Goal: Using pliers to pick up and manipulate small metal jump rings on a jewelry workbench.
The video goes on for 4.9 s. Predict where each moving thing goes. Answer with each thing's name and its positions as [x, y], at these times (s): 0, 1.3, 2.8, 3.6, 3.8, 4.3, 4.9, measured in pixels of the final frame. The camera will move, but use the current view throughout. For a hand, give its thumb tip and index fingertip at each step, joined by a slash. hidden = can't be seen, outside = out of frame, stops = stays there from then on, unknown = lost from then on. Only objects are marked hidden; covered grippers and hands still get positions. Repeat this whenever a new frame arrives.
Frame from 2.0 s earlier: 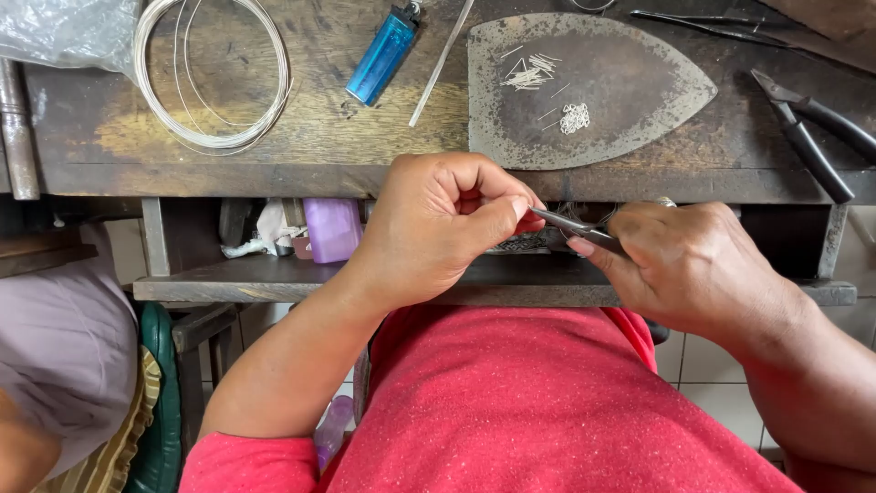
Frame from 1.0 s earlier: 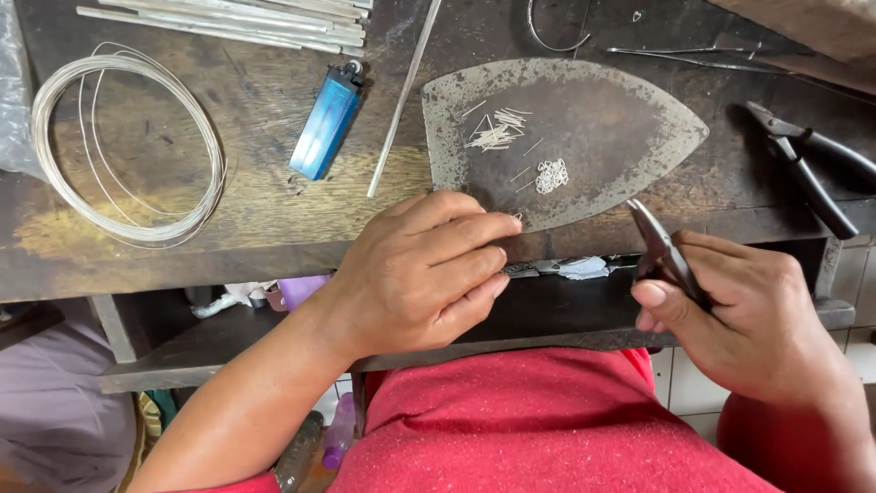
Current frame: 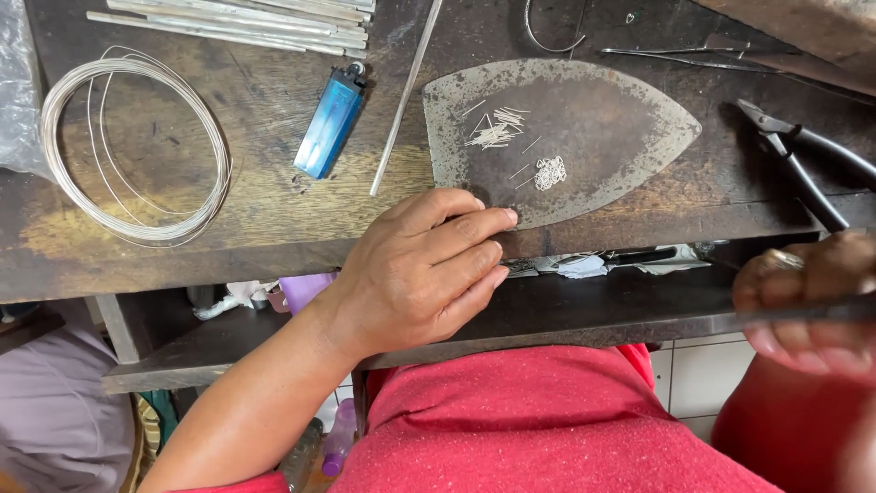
dark-handled needle-nose pliers: [814, 312] [537, 229] [637, 252] [550, 245] [532, 232] [596, 243] [616, 274]
left hand: [506, 259]/[491, 255] [475, 245]/[460, 250] [488, 242]/[463, 253] [480, 249]/[455, 256] [474, 246]/[450, 254] [498, 261]/[477, 262] [491, 246]/[487, 251]
right hand: [872, 366]/[866, 364] [562, 271]/[557, 232] [612, 258]/[642, 216] [562, 279]/[569, 248] [554, 275]/[552, 242] [578, 263]/[600, 224] [591, 294]/[625, 240]

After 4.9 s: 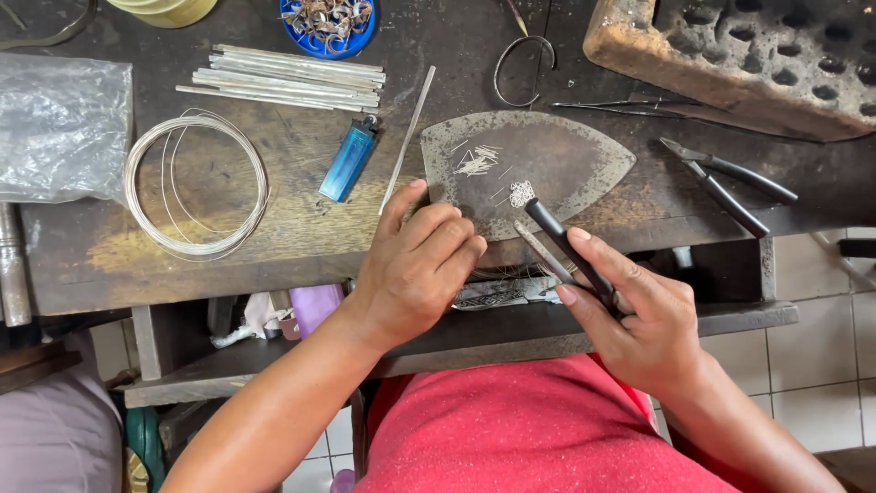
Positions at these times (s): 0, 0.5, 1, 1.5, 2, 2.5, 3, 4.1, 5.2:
dark-handled needle-nose pliers: [582, 267] [624, 280] [681, 288] [572, 298] [555, 302] [539, 301] [539, 306] [536, 313] [537, 306]
tiny silver wire ring: hidden hidden [491, 272] [486, 280] [481, 277] [485, 283] [487, 287] [485, 298] [487, 281]
left hand: [477, 240]/[474, 248] [463, 279]/[463, 284] [487, 283]/[487, 277] [481, 280]/[481, 274] [476, 277]/[480, 274] [478, 286]/[484, 279] [466, 294]/[481, 275] [473, 289]/[478, 305] [478, 276]/[493, 281]
right hand: [564, 288]/[584, 237] [640, 288]/[611, 256] [698, 306]/[639, 280] [550, 333]/[552, 299] [536, 322]/[551, 282] [518, 309]/[570, 316] [521, 315]/[568, 321] [522, 322]/[565, 324] [522, 318]/[563, 327]

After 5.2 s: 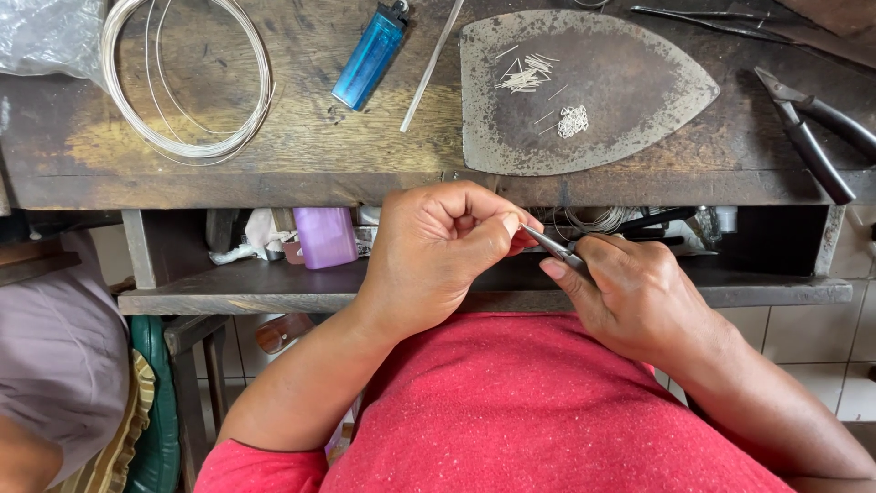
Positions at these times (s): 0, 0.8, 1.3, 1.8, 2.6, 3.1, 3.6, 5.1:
dark-handled needle-nose pliers: [571, 259] [580, 264] [573, 258] [573, 257] [570, 249] [597, 207] [644, 121] [696, 81]
tiny silver wire ring: [523, 226] [526, 235] [519, 235] [522, 233] [524, 211] [541, 166] hidden hidden
left hand: [517, 218]/[533, 226] [515, 221]/[518, 236] [514, 226]/[510, 241] [515, 227]/[522, 236] [519, 208]/[533, 218] [480, 168]/[491, 171] [544, 170]/[542, 152] [594, 103]/[585, 104]
right hand: [553, 271]/[596, 285] [556, 278]/[608, 284] [551, 265]/[608, 273] [555, 266]/[607, 278] [552, 258]/[592, 276] [586, 225]/[642, 243] [614, 155]/[682, 176] [653, 93]/[668, 164]

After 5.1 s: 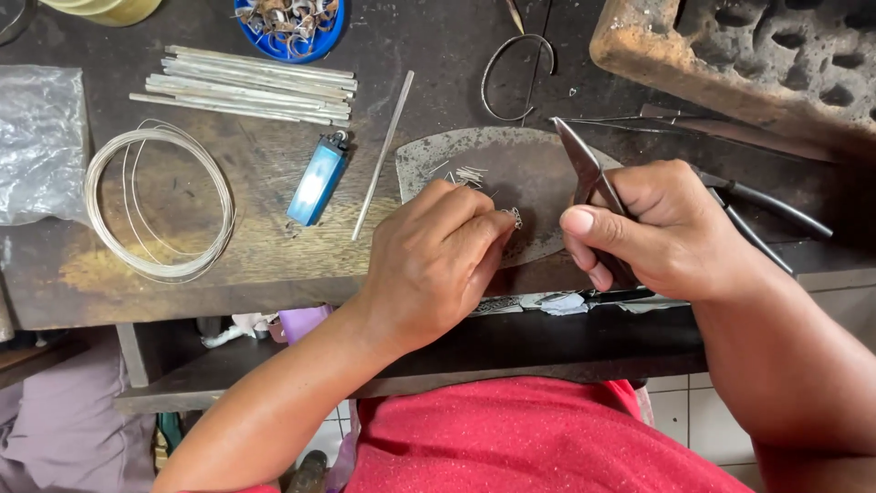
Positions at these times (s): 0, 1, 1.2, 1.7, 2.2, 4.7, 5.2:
dark-handled needle-nose pliers: [602, 199] [600, 189] [601, 186] [593, 200] [572, 211] [396, 296] [399, 328]
left hand: [511, 222]/[506, 221] [445, 212]/[447, 203] [441, 210]/[445, 201] [453, 245]/[448, 224] [443, 271]/[441, 256] [387, 260]/[412, 277] [386, 294]/[414, 289]
right hand: [561, 215]/[591, 268] [566, 217]/[599, 258] [568, 211]/[600, 261] [553, 216]/[584, 271] [539, 228]/[559, 276] unknown

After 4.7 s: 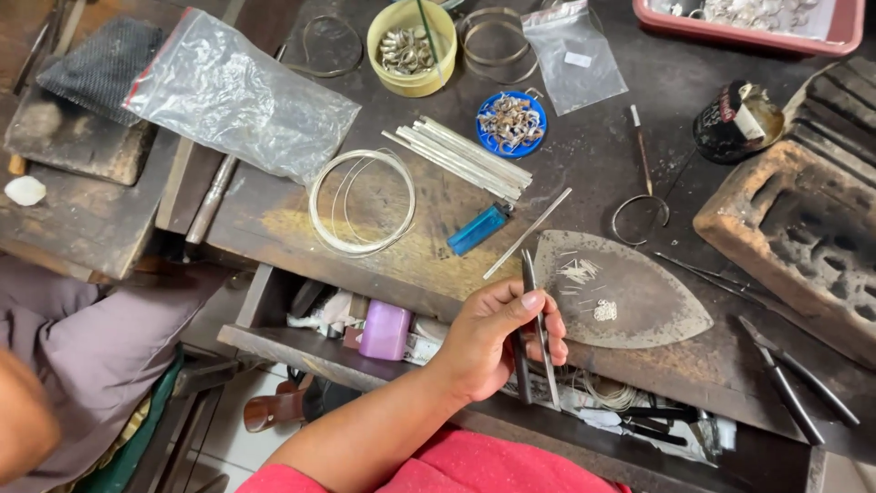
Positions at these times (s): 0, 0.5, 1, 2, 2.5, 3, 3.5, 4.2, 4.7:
dark-handled needle-nose pliers: [534, 326] [540, 344] [661, 332] [659, 327] [658, 327] [655, 324] [623, 356] [602, 376] [596, 372]
short silver wire piece: hidden hidden hidden [573, 304] [568, 312] [560, 317] [582, 311] [575, 331] [570, 328]
left hand: [542, 297]/[550, 318] [545, 315]/[557, 323] [551, 323]/[555, 311] [570, 322]/[564, 310] [557, 329]/[565, 322] [553, 325]/[555, 326] [570, 315]/[571, 310] [575, 339]/[567, 327] [574, 333]/[580, 323]

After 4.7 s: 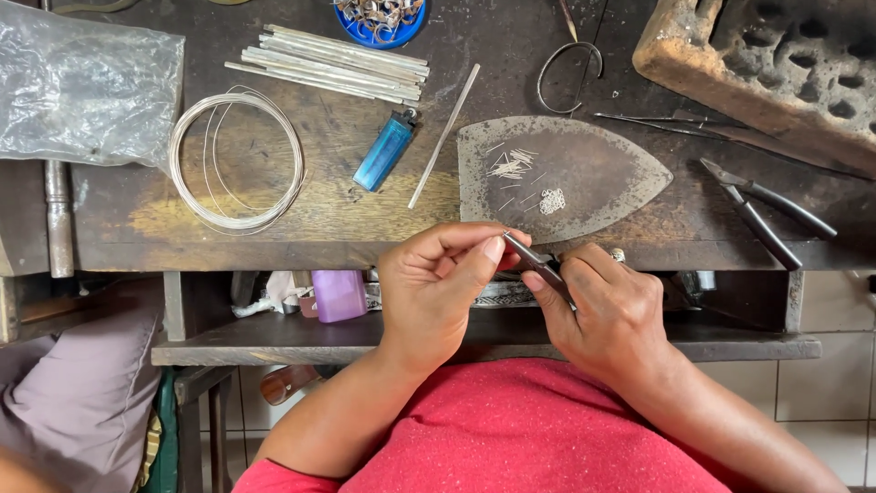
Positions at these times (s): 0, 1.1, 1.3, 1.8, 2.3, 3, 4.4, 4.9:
dark-handled needle-nose pliers: [546, 270] [549, 270] [549, 272] [549, 272] [554, 265] [574, 285] [568, 296] [567, 296]
short silver wire piece: [504, 234] [501, 237] [503, 238] [505, 237] [514, 227] [540, 230] [526, 236] [526, 237]
left hand: [502, 243]/[507, 228] [505, 249]/[505, 228] [505, 246]/[507, 230] [502, 247]/[509, 230] [512, 233]/[518, 219] [515, 235]/[519, 222] [522, 245]/[528, 233] [522, 248]/[528, 235]
right hand: [533, 274]/[568, 295] [536, 275]/[569, 298] [536, 275]/[568, 300] [536, 275]/[567, 299] [543, 266]/[575, 292] [562, 301]/[582, 354] [571, 300]/[616, 340] [571, 302]/[616, 342]

